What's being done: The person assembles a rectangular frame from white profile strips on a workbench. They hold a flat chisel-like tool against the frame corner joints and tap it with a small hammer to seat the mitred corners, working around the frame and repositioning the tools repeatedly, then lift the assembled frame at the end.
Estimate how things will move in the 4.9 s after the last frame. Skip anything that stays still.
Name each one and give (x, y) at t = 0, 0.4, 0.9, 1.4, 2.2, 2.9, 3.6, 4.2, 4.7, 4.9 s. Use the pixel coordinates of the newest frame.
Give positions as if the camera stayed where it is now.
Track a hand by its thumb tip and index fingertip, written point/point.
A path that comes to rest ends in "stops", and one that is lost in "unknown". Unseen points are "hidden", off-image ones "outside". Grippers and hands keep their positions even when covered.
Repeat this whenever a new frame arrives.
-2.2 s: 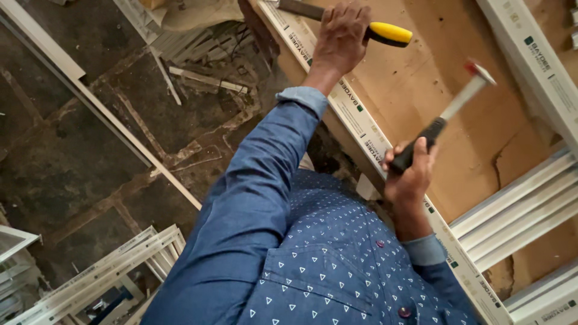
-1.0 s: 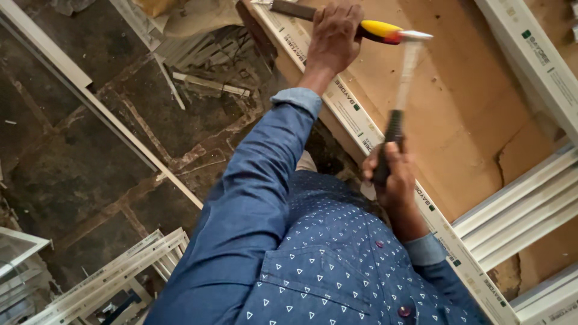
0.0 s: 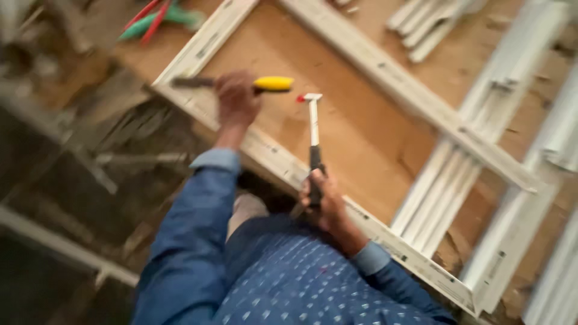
small red-tipped hammer with black grip: (314, 149) (320, 154) (350, 143) (354, 145) (323, 138) (330, 140) (325, 139) (323, 138) (316, 133) (309, 134)
left hand: (257, 85)/(256, 79) (256, 86)/(253, 82) (256, 81)/(252, 66) (256, 83)/(251, 65) (253, 81)/(250, 68) (253, 82)/(256, 69) (260, 91)/(269, 81) (248, 81)/(255, 73) stops
right hand: (315, 174)/(314, 173) (308, 178)/(313, 169) (334, 160)/(334, 157) (333, 158)/(334, 157) (322, 162)/(321, 161) (322, 161)/(324, 159) (320, 162)/(319, 157) (319, 162)/(318, 156) (313, 163)/(314, 160) (310, 164)/(309, 160)

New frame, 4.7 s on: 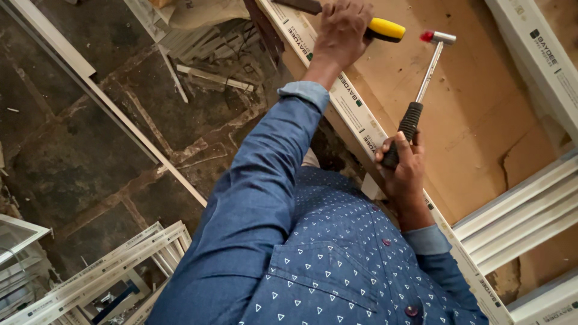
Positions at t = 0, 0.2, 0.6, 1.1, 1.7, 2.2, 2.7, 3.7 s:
small red-tipped hammer with black grip: (416, 103) (407, 101) (409, 105) (407, 111) (400, 111) (430, 108) (405, 103) (398, 104)

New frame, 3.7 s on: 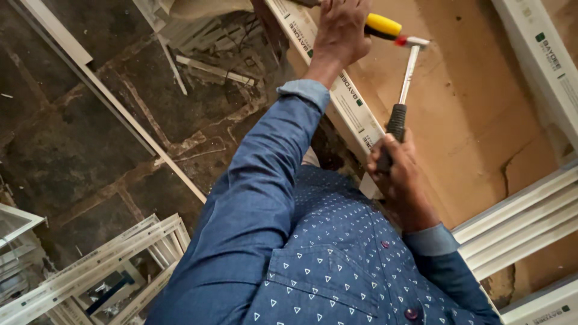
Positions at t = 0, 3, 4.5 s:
chisel with yellow and black handle: (339, 10) (331, 7) (218, 182)
small red-tipped hammer with black grip: (400, 106) (391, 105) (380, 90)
left hand: (365, 28)/(366, 12) (356, 22)/(356, 7) (236, 172)/(219, 169)
right hand: (396, 133)/(395, 128) (380, 138)/(382, 132) (361, 129)/(361, 112)

